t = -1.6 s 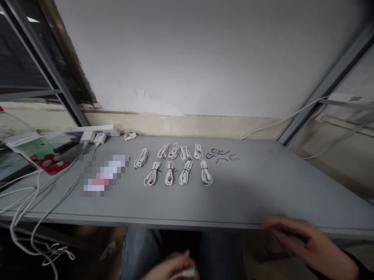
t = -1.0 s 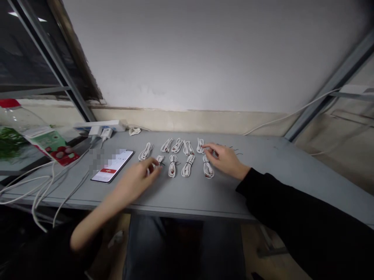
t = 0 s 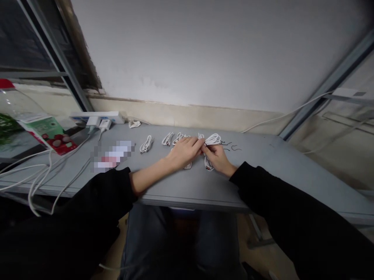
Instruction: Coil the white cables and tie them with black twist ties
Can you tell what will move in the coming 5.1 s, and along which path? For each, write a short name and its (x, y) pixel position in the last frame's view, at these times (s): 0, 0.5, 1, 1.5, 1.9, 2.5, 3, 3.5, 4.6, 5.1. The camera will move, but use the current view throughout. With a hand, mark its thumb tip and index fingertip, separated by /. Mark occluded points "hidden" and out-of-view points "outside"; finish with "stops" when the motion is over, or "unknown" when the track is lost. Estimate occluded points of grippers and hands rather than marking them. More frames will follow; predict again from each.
coiled white cable: (207, 142) (202, 139) (199, 142) (198, 143) (197, 145) (189, 140) (181, 137) (155, 155) (160, 156) (160, 156)
black twist tie: (188, 144) (200, 139) (196, 143) (199, 145) (200, 147) (208, 130) (229, 130) (227, 141) hidden hidden
left hand: (201, 147)/(202, 143) (197, 144)/(199, 137) (195, 149)/(198, 145) (200, 142)/(195, 149) (201, 138)/(198, 150) (201, 133)/(187, 146) (187, 142)/(177, 146) (170, 155)/(169, 152) (171, 146)/(167, 151) (182, 153)/(178, 147)
right hand: (201, 145)/(202, 154) (201, 142)/(201, 147) (197, 148)/(199, 147) (201, 146)/(202, 151) (200, 147)/(204, 154) (212, 134)/(213, 140) (230, 132)/(233, 136) (222, 141)/(223, 143) (221, 144)/(222, 146) (221, 139)/(222, 144)

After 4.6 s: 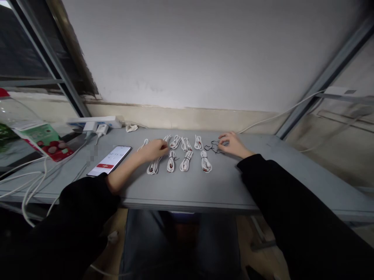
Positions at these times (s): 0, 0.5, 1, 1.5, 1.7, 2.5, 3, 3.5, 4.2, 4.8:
coiled white cable: (171, 162) (171, 162) (174, 155) (179, 141) (188, 143) (198, 147) (196, 144) (196, 144) (194, 144) (192, 144)
black twist tie: (173, 158) (176, 154) (180, 149) (184, 143) (194, 146) (197, 144) (197, 144) (195, 148) (194, 151) (196, 147)
left hand: (168, 149)/(164, 154) (179, 156)/(175, 150) (176, 150)/(176, 150) (186, 149)/(185, 144) (190, 151)/(193, 146) (197, 143)/(195, 135) (198, 144)/(198, 145) (196, 143)/(195, 151) (197, 143)/(190, 150) (197, 142)/(190, 147)
right hand: (218, 145)/(219, 148) (218, 140)/(219, 145) (215, 137)/(214, 142) (196, 150)/(192, 138) (193, 152)/(189, 146) (200, 145)/(198, 147) (201, 145)/(198, 144) (196, 152)/(192, 155) (193, 155)/(196, 157) (198, 147)/(196, 150)

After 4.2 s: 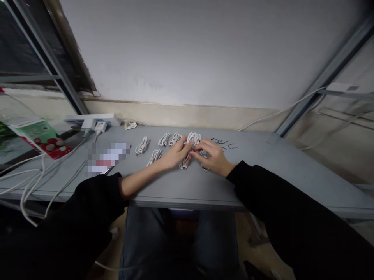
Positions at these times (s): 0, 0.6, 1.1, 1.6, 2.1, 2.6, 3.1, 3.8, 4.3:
coiled white cable: (192, 142) (190, 141) (187, 145) (178, 148) (179, 154) (174, 163) (168, 166) stops
coiled white cable: (184, 162) (184, 162) (184, 162) (184, 162) (184, 162) (184, 162) (184, 160) (188, 161) (190, 152)
black twist tie: (192, 149) (195, 144) (204, 133) (222, 132) (228, 138) (237, 147) stops
left hand: (196, 141)/(189, 147) (196, 140)/(189, 145) (194, 144)/(188, 148) (186, 141)/(181, 135) (185, 149)/(184, 145) (182, 148)/(177, 151) (175, 150)/(176, 152) (179, 147)/(179, 148) (192, 143)/(187, 154)
right hand: (191, 153)/(194, 154) (197, 145)/(195, 148) (209, 134)/(208, 138) (228, 130)/(225, 133) (233, 141)/(233, 141) (200, 144)/(198, 143) (191, 157)/(182, 153) (191, 162)/(188, 162) (195, 151)/(192, 149)

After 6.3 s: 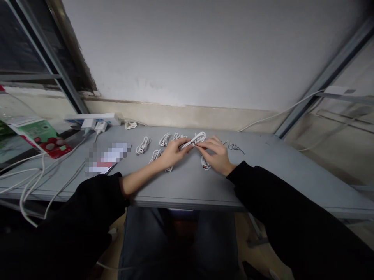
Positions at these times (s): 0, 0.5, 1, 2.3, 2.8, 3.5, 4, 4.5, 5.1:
coiled white cable: (193, 142) (190, 140) (190, 143) (191, 148) (188, 155) (187, 160) (183, 166) stops
coiled white cable: (205, 162) (205, 162) (205, 162) (205, 162) (206, 159) (206, 159) (204, 159) (202, 149) (198, 144)
black twist tie: (193, 144) (200, 138) (205, 133) hidden hidden hidden hidden hidden hidden
black twist tie: (204, 155) (204, 155) (204, 155) (204, 155) hidden hidden hidden hidden (195, 145)
left hand: (193, 146)/(195, 146) (190, 142)/(191, 143) (193, 145)/(187, 147) (191, 157)/(189, 151) (190, 158)/(190, 148) (192, 161)/(190, 151) (191, 156)/(189, 153) (201, 154)/(201, 144) (198, 149)/(200, 143)
right hand: (197, 146)/(193, 147) (203, 140)/(201, 143) (211, 133)/(211, 135) (203, 144)/(206, 149) (198, 151)/(201, 149) (200, 152)/(200, 150) (197, 150)/(198, 147) (200, 141)/(202, 137) (197, 144)/(200, 141)

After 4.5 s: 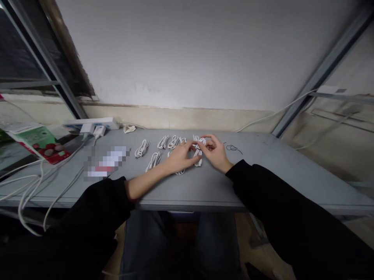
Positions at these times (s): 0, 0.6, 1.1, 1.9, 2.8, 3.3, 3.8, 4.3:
coiled white cable: (199, 152) (194, 146) (194, 146) (195, 144) (183, 137) (176, 134) (175, 134) (200, 147)
black twist tie: hidden (194, 147) (194, 146) (196, 144) (202, 138) (216, 138) (215, 143) hidden
left hand: (200, 155)/(199, 146) (197, 151)/(198, 145) (198, 153)/(201, 147) (196, 150)/(197, 144) (180, 141)/(184, 142) (181, 136)/(181, 137) (181, 135)/(181, 137) (197, 154)/(200, 150)
right hand: (198, 143)/(200, 139) (195, 146)/(198, 142) (196, 146)/(195, 145) (197, 146)/(197, 148) (204, 140)/(205, 143) (214, 134)/(217, 139) (216, 141)/(218, 145) (199, 146)/(196, 140)

